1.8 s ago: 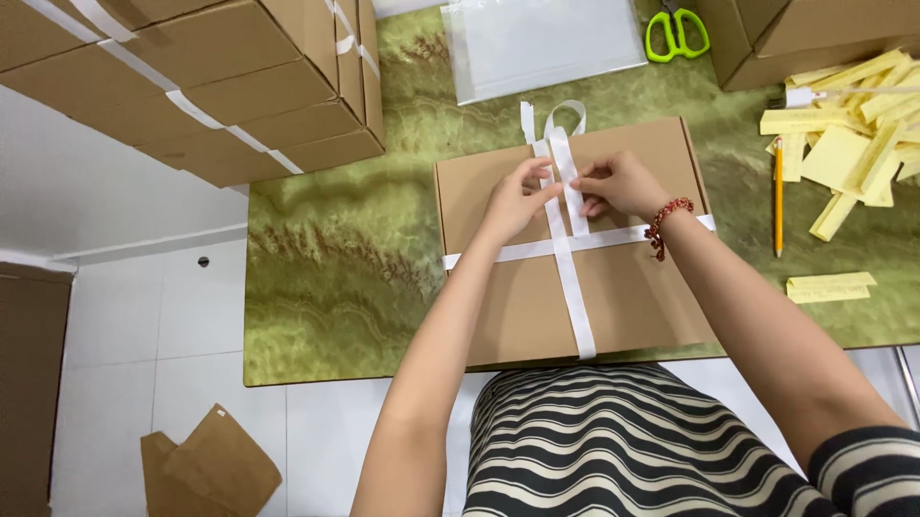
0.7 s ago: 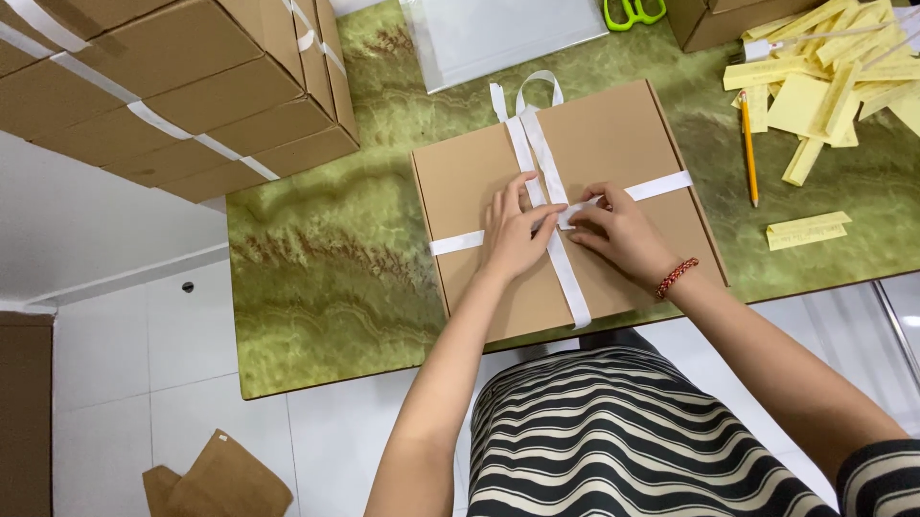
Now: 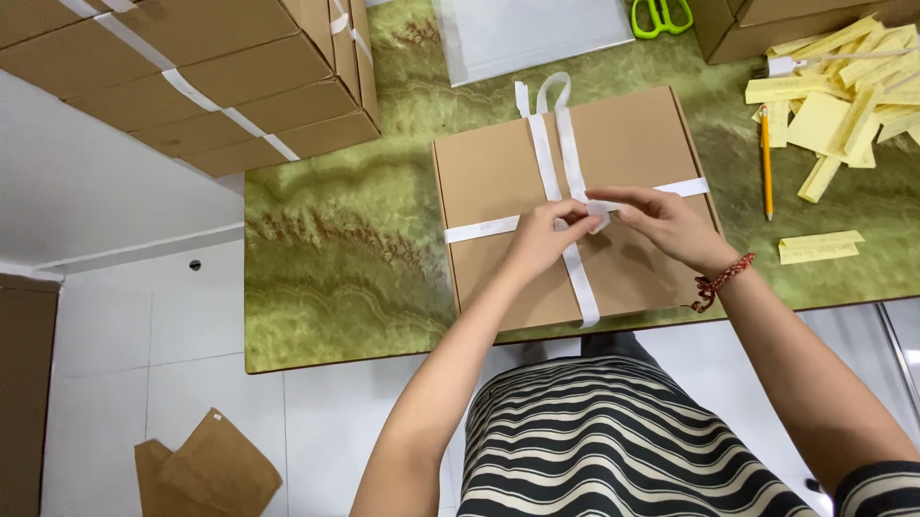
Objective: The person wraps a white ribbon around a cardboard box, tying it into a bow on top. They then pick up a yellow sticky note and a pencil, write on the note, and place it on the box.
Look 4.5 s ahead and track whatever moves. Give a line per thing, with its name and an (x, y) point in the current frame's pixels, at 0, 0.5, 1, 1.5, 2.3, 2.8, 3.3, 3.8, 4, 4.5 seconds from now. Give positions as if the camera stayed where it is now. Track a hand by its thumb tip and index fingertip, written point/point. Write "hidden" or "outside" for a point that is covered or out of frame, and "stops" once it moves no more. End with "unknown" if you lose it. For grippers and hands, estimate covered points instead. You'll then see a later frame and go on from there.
left hand: (598, 219)/(590, 220) (572, 191)/(580, 197) (563, 214)/(548, 199) (581, 237)/(570, 228) (568, 203)/(541, 191) (578, 221)/(577, 228) (545, 196)/(546, 186) (554, 204)/(555, 192) (556, 205)/(555, 191) (564, 127)/(554, 126)
right hand: (607, 216)/(597, 204) (612, 236)/(602, 251) (635, 211)/(655, 149) (561, 158)/(565, 141) (602, 221)/(578, 226) (572, 239)/(558, 248) (600, 237)/(588, 260) (578, 222)/(573, 241) (570, 218)/(568, 237) (564, 177)/(571, 173)

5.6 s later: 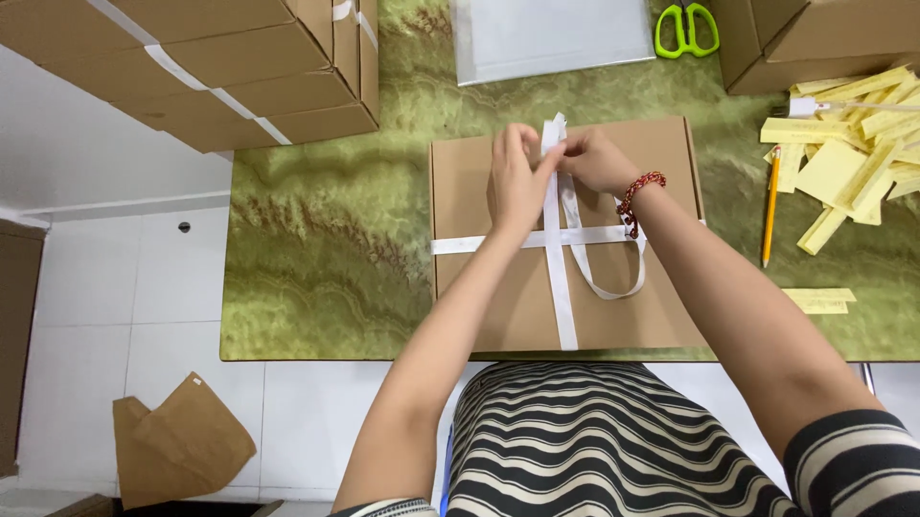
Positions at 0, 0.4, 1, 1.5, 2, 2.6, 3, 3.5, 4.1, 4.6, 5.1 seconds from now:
flat cardboard box: (568, 237) (568, 237) (568, 237) (568, 237) (568, 237) (565, 225) (564, 222) (578, 253) stops
white ribbon: (558, 236) (559, 230) (563, 231) (563, 232) (567, 229) (560, 223) (560, 219) (578, 255) (585, 259) stops
left hand: (562, 148)/(538, 146) (590, 249)/(566, 252) (587, 262)/(579, 266) (600, 233)/(593, 249) (595, 248)/(588, 259) (549, 242)/(548, 250) (541, 224)/(538, 229) (545, 251)/(571, 241) (548, 264)/(591, 258) stops
right hand: (545, 162)/(547, 165) (545, 161)/(545, 165) (545, 157)/(549, 159) (547, 155)/(549, 166) (551, 144)/(548, 158) (580, 133)/(575, 154) (594, 151)/(593, 172) (656, 210)/(649, 229) (728, 252)/(745, 266) (626, 275)/(640, 271) (631, 246)/(636, 262)

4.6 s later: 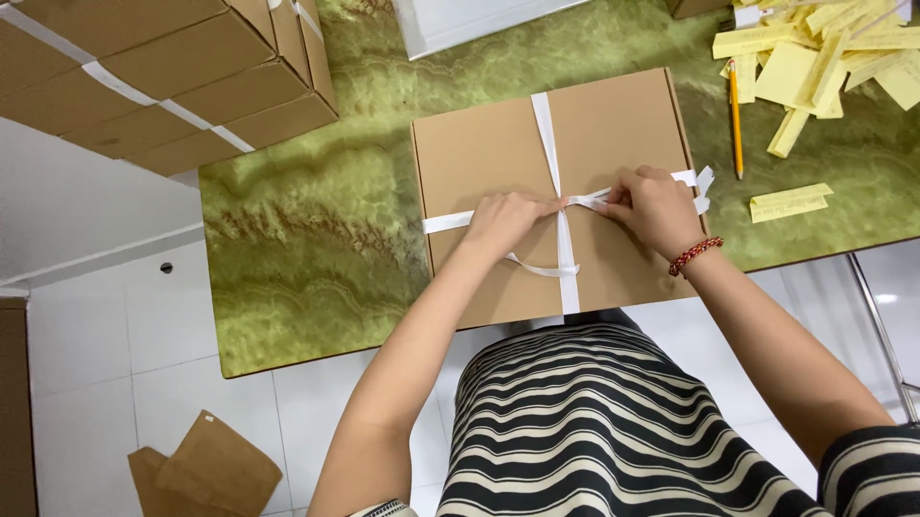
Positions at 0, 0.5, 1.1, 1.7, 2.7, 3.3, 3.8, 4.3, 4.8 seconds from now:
white ribbon: (562, 203) (562, 203) (557, 203) (544, 200) (548, 203) (545, 195) stops
left hand: (528, 210)/(567, 205) (530, 210)/(568, 206) (520, 207)/(557, 193) (507, 215)/(508, 220) (552, 176)/(550, 193) (545, 188)/(555, 181) (545, 196)/(554, 179) (555, 182)/(559, 170) (550, 176)/(548, 163)
right hand: (606, 210)/(618, 203) (603, 178)/(612, 195) (608, 228)/(609, 240) (590, 195)/(584, 212) (565, 180)/(565, 208) (554, 190)/(545, 195) (547, 187)/(529, 176) (550, 190)/(529, 173) (570, 172)/(554, 182)

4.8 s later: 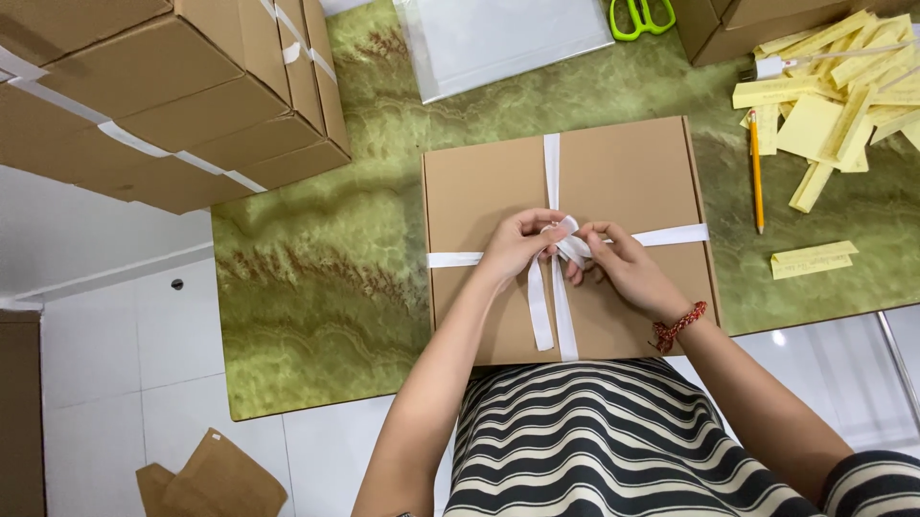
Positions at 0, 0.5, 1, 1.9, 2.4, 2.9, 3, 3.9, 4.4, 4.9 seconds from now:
flat cardboard box: (566, 244) (566, 244) (566, 244) (566, 244) (566, 244) (566, 244) (566, 244) (566, 244) (563, 239) (541, 215)
white ribbon: (562, 244) (567, 254) (568, 248) (555, 243) (556, 244) (557, 244) (557, 243) (556, 243) (556, 242) (534, 218)
left hand: (567, 231)/(565, 216) (575, 253)/(573, 240) (566, 247)/(570, 245) (497, 243)/(501, 224) (543, 254)/(542, 252) (526, 251)/(527, 228) (525, 251)/(524, 234) (522, 270)/(516, 259) (459, 225)/(435, 201) (438, 206)/(413, 185)
right hand: (588, 234)/(571, 241) (582, 238)/(575, 242) (585, 241)/(577, 233) (620, 235)/(621, 233) (591, 205)/(593, 200) (580, 277)/(593, 259) (588, 288)/(595, 276) (602, 215)/(607, 179) (692, 218)/(693, 188) (653, 176)/(649, 149)

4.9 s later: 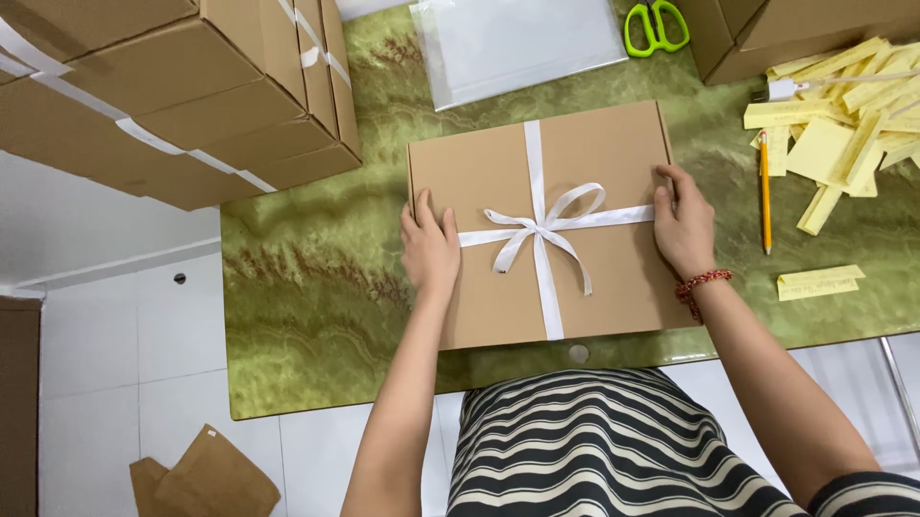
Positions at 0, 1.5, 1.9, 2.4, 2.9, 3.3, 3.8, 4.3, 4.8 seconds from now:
flat cardboard box: (549, 225) (537, 211) stops
white ribbon: (542, 228) (534, 212) stops
square yellow sticky note: (818, 151) (818, 151) (835, 159) (854, 155) (716, 195) (636, 230) (629, 240) (616, 248) (612, 251)
yellow pencil: (765, 194) (765, 194) (765, 194) (765, 194) (753, 194) (729, 190) (709, 166) (705, 184) (720, 213)
folded yellow paper strip: (855, 148) (884, 149) (907, 161) outside (906, 185) stops
left hand: (447, 212)/(423, 191) (804, 196)/(805, 181) (814, 196)/(804, 177) (825, 159)/(818, 154) (690, 207)/(677, 201) (617, 261)/(605, 245) (581, 260)/(575, 246) (592, 269)/(570, 233) (586, 265)/(565, 237)
right hand: (663, 192)/(660, 166) (819, 210)/(831, 180) (888, 212)/(918, 180) (882, 231)/(910, 201) (743, 222)/(754, 223) (733, 218)/(728, 224) (697, 202)/(684, 202) (680, 214)/(674, 211) (658, 216)/(664, 220)

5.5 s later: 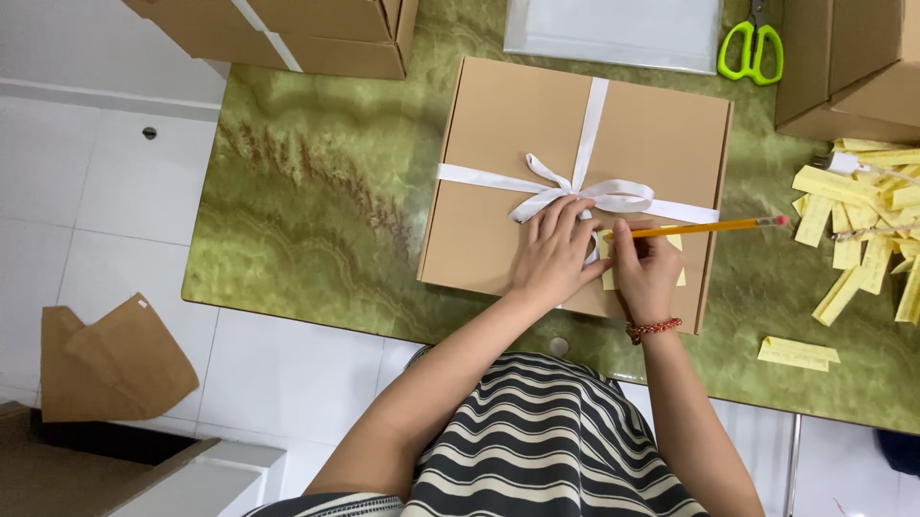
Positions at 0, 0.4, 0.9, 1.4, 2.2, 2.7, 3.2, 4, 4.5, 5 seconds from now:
yellow pencil: (699, 228) (690, 218) (700, 216) (694, 222) (698, 220) (702, 217) (709, 218) (749, 246) (716, 223) (715, 212)
right hand: (623, 221)/(620, 229) (619, 217)/(617, 229) (628, 216)/(623, 224) (620, 219)/(616, 230) (629, 219)/(622, 229) (632, 219)/(626, 228) (638, 217)/(632, 224) (676, 226)/(664, 222) (640, 219)/(634, 238) (638, 222)/(636, 234)

